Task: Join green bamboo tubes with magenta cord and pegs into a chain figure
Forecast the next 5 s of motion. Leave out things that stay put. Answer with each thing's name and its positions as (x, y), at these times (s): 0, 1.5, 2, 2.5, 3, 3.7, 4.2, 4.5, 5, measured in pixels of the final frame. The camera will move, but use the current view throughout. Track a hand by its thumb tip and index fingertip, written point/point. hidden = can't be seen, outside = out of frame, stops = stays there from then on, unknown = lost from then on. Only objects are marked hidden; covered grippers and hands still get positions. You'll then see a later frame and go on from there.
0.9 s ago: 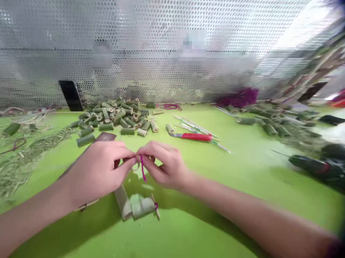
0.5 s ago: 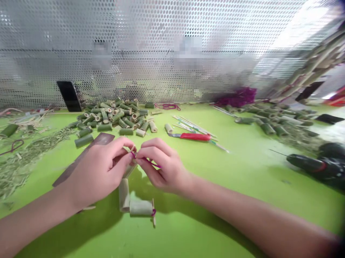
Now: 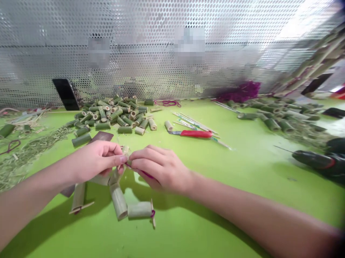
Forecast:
bamboo tube chain figure with magenta cord and pegs: (115, 188) (115, 193) (115, 197) (118, 197) (117, 196) (117, 195) stops
left hand: (133, 162)/(120, 168) (126, 164)/(126, 166) (132, 160)/(128, 167) (135, 159)/(130, 163) (137, 161)/(134, 171) (137, 159)/(133, 169) (136, 159)/(132, 168) (138, 156)/(129, 167) (141, 160)/(136, 169)
right hand: (137, 166)/(130, 168) (134, 168)/(131, 168) (133, 158)/(135, 158) (138, 148)/(142, 159) (133, 155)/(137, 157) (140, 159)/(138, 160) (138, 162)/(138, 163) (136, 173)/(134, 174) (144, 161)/(139, 163)

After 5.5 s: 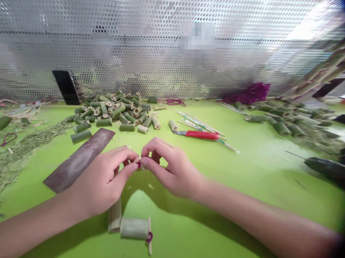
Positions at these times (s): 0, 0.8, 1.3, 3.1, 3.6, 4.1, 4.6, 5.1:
bamboo tube chain figure with magenta cord and pegs: (115, 208) (116, 207) (116, 206) (110, 201) stops
left hand: (139, 161)/(139, 169) (138, 162)/(137, 162) (136, 165)/(132, 167) unknown
right hand: (142, 159)/(144, 161) (138, 160)/(136, 164) (140, 163)/(138, 168) (139, 173)/(136, 171) (138, 165)/(136, 168) (140, 166)/(135, 164) (140, 167)/(135, 166) (138, 164)/(135, 167)

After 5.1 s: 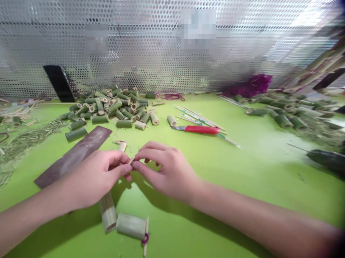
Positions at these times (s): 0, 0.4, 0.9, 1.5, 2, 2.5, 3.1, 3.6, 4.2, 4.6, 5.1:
bamboo tube chain figure with magenta cord and pegs: (107, 202) (107, 201) (107, 202) (107, 202) (107, 201) (107, 201) (109, 201) (109, 204) (109, 206) (110, 207) (111, 210)
left hand: (136, 167)/(129, 176) (136, 166)/(130, 177) (136, 165)/(130, 176) (135, 163)/(129, 176) (136, 166)/(131, 179) (136, 165)/(132, 177) (136, 161)/(135, 169) stops
right hand: (135, 162)/(132, 164) (136, 161)/(132, 164) (137, 162)/(136, 161) (137, 164)/(133, 162) (142, 161)/(139, 162) (147, 146)/(151, 150) (134, 158)/(142, 175) (137, 156)/(137, 159) (136, 162)/(133, 164) (136, 164)/(133, 160) (137, 167)/(133, 170)

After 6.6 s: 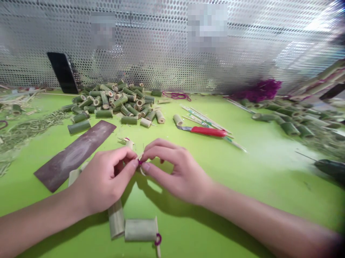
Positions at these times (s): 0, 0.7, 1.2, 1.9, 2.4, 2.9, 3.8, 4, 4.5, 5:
bamboo tube chain figure with magenta cord and pegs: (115, 209) (115, 203) (115, 202) (116, 208) (116, 207) (115, 208) (116, 209) stops
right hand: (144, 163)/(140, 164) (142, 175)/(143, 169) (144, 177)/(141, 178) (145, 155)/(156, 156) (151, 153)/(151, 159) (147, 151)/(142, 149) (143, 159)/(141, 155) (142, 158)/(144, 154) (144, 159)/(139, 162) (144, 160)/(140, 163)

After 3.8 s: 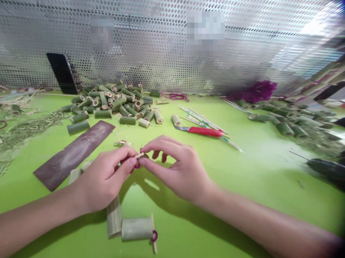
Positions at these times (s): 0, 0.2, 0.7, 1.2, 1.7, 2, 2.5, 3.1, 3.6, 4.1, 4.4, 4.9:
bamboo tube chain figure with magenta cord and pegs: (114, 206) (114, 206) (114, 208) (114, 209) (112, 209) (111, 209) (102, 218) (97, 220) (98, 216) (98, 213) (100, 210) (109, 196)
left hand: (137, 157)/(136, 170) (137, 157)/(136, 170) (136, 159)/(136, 171) (137, 160)/(136, 169) (135, 160)/(131, 168) (134, 160)/(132, 167) (133, 161)/(133, 167) (136, 169)/(135, 169) (138, 164)/(136, 174) (137, 160)/(133, 174) (136, 158)/(130, 176) (130, 149)/(136, 150)
right hand: (141, 158)/(139, 154) (139, 158)/(141, 154) (142, 158)/(137, 162) (141, 159)/(138, 162) (140, 162)/(136, 161) (138, 164)/(134, 163) (138, 158)/(135, 166) (137, 164)/(136, 172) (141, 159)/(140, 166) (146, 154)/(147, 163) (153, 148)/(155, 158) (150, 152)/(156, 164)

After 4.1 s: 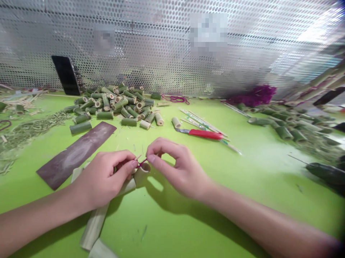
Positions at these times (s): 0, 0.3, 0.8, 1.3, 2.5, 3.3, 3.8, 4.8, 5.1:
bamboo tube chain figure with magenta cord and pegs: (100, 212) (101, 209) (110, 195) (112, 190) (110, 190) (107, 195) (101, 202) (94, 210) (92, 213)
left hand: (138, 161)/(134, 175) (137, 158)/(130, 177) (132, 150)/(137, 151) (131, 148)/(140, 153) (131, 138)/(131, 147) (136, 142)/(135, 149) (138, 150)/(138, 157) (135, 160)/(131, 168) (138, 170)/(132, 165)
right hand: (147, 155)/(148, 163) (154, 149)/(155, 159) (151, 153)/(156, 165) (148, 150)/(151, 158) (149, 152)/(151, 164) (151, 148)/(150, 162) (155, 143)/(155, 153) (135, 163)/(144, 174) (136, 158)/(142, 170)

